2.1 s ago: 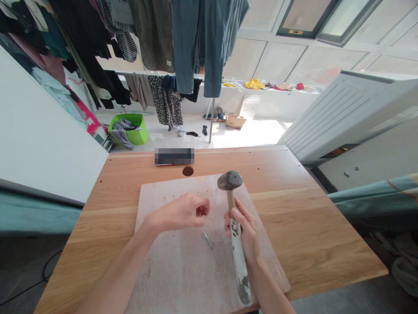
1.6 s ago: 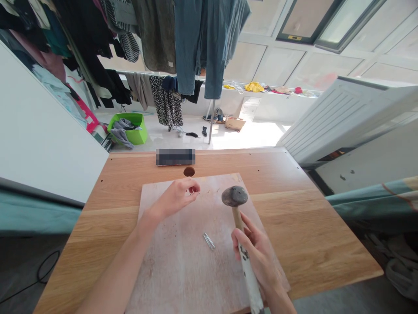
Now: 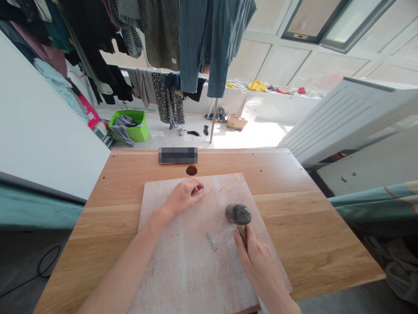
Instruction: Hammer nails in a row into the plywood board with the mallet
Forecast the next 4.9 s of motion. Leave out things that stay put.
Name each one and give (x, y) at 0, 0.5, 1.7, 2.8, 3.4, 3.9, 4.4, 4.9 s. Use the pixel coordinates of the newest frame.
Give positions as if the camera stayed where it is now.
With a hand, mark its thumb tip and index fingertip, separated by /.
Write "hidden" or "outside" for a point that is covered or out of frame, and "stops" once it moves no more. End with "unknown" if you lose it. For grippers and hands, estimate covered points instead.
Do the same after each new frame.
rubber mallet with white handle: (246, 239) (242, 235) (230, 221) (239, 232) stops
steel nail: hidden hidden hidden hidden (206, 232) (203, 226) (186, 198) (186, 188)
left hand: (202, 194)/(202, 192) (201, 193)/(201, 195) (200, 193)/(201, 195) (204, 239)/(208, 237) (201, 236)/(203, 235) (196, 227)/(201, 229) (178, 203)/(181, 203) (182, 194)/(186, 196)
right hand: (237, 231)/(238, 233) (233, 227)/(232, 233) (221, 215)/(221, 219) (231, 225)/(230, 226) stops

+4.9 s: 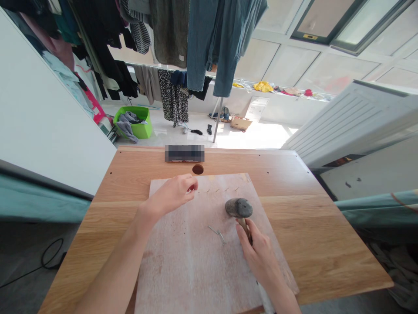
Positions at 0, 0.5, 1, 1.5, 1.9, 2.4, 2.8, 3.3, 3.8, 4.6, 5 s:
rubber mallet with white handle: (247, 234) (247, 233) (247, 234) (243, 230) (222, 214) (217, 213) (222, 219) (241, 231) stops
steel nail: (213, 229) (213, 229) (213, 229) (213, 229) (213, 229) (213, 229) (213, 229) (213, 229) (215, 227) (187, 187) (188, 187)
left hand: (190, 192)/(193, 194) (197, 191)/(200, 193) (198, 192)/(201, 194) (199, 192)/(199, 194) (197, 192)/(199, 193) (196, 193)/(198, 194) (198, 193)/(198, 194) (200, 197)/(200, 195) (207, 229)/(209, 232) (180, 193)/(183, 195) (184, 190)/(187, 194)
right hand: (239, 225)/(236, 229) (239, 225)/(236, 229) (239, 225)/(237, 229) (233, 223)/(230, 226) (216, 209)/(211, 209) (211, 209)/(208, 208) (216, 216)/(213, 214) (234, 224)/(230, 223) stops

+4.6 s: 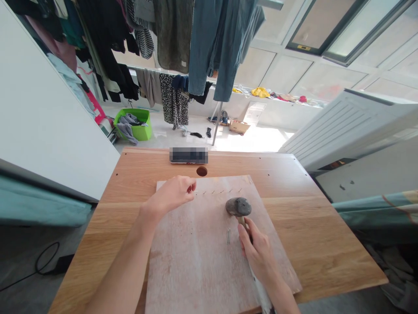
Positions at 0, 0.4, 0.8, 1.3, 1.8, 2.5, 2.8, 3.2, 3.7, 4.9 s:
rubber mallet with white handle: (246, 231) (246, 231) (246, 231) (247, 231) (243, 232) (211, 220) (212, 218) (216, 217) (247, 230) (249, 230)
steel nail: (228, 237) (228, 237) (228, 237) (228, 237) (228, 237) hidden hidden hidden hidden (188, 191)
left hand: (187, 194)/(190, 196) (190, 191)/(193, 195) (193, 192)/(196, 195) (193, 196)/(197, 199) (194, 196)/(195, 197) (193, 196)/(190, 199) (192, 196)/(190, 199) (194, 195)/(195, 197) (226, 234)/(225, 237) (189, 191)/(190, 192)
right hand: (240, 225)/(236, 225) (240, 226)/(236, 225) (240, 225)/(236, 226) (241, 225)/(236, 224) (236, 225)/(232, 225) (206, 216)/(202, 215) (206, 214)/(202, 214) (211, 214)/(207, 210) (242, 225)/(239, 221) (243, 225)/(239, 220)

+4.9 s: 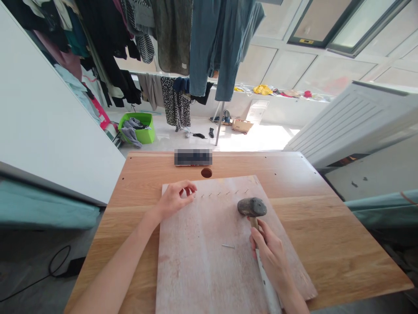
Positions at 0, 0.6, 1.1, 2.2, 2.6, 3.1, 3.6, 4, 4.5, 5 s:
rubber mallet with white handle: (257, 232) (240, 226) (209, 219) (240, 231) (240, 231) (241, 230) (241, 230) (242, 230) (228, 226) (201, 222)
steel nail: (228, 246) (228, 246) hidden hidden (236, 247) (224, 229) (185, 196) (186, 198) (186, 198) (182, 196)
left hand: (194, 194)/(195, 194) (193, 199)/(195, 197) (193, 198)/(196, 196) (224, 233)/(222, 231) (235, 247)/(233, 250) (214, 230)/(221, 233) (184, 196)/(186, 196) (184, 198)/(187, 198) stops
right hand: (251, 227)/(246, 222) (233, 225)/(227, 219) (204, 218)/(199, 212) (237, 228)/(231, 223) (237, 226)/(231, 224) (238, 226)/(230, 224) (237, 226)/(231, 223) (237, 225)/(231, 222) (223, 226)/(217, 221) (195, 221)/(189, 217)

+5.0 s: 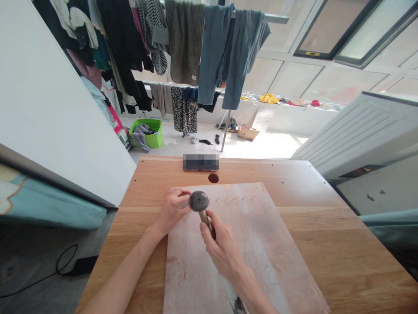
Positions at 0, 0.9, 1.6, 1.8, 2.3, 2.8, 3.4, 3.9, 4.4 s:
rubber mallet with white handle: (207, 226) (222, 223) stops
plywood board: (229, 249) (229, 249) (247, 241) (275, 238) (303, 228) (276, 224) (227, 229) (225, 219) (225, 219)
steel nail: (190, 200) (200, 200) (200, 200) (200, 200) (200, 200) (200, 200) (200, 200) (197, 191) (195, 184)
left hand: (193, 203)/(194, 202) (185, 209)/(184, 200) (201, 252)/(202, 236) (237, 254)/(239, 237) (285, 266)/(282, 242) (240, 235)/(242, 225) (184, 220)/(181, 215) (202, 172)/(201, 174) (208, 179)/(207, 176)
right hand: (203, 223)/(197, 219) (254, 257)/(242, 254) (299, 243)/(290, 227) (328, 237)/(316, 224) (369, 245)/(365, 238) (339, 249)/(336, 238) (288, 228)/(285, 215) (278, 153)/(263, 153) (278, 161)/(268, 167)

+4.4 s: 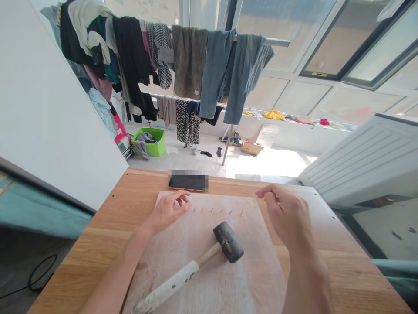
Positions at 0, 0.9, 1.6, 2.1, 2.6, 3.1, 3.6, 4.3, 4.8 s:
steel nail: (189, 218) (187, 205) hidden hidden hidden hidden hidden hidden hidden
left hand: (190, 204)/(191, 199) (184, 205)/(194, 203) (189, 207)/(196, 206) (194, 207)/(199, 206) (195, 208)/(199, 205) (196, 209)/(198, 205) (196, 207)/(199, 206) (196, 208)/(200, 206) (199, 209)/(203, 205)
right hand: (269, 193)/(258, 199) (235, 201)/(233, 191) (229, 206)/(227, 191) (232, 209)/(221, 191) (226, 210)/(216, 194) (217, 209)/(205, 194) (215, 207)/(203, 194) (207, 207)/(197, 196) (203, 208)/(192, 197)

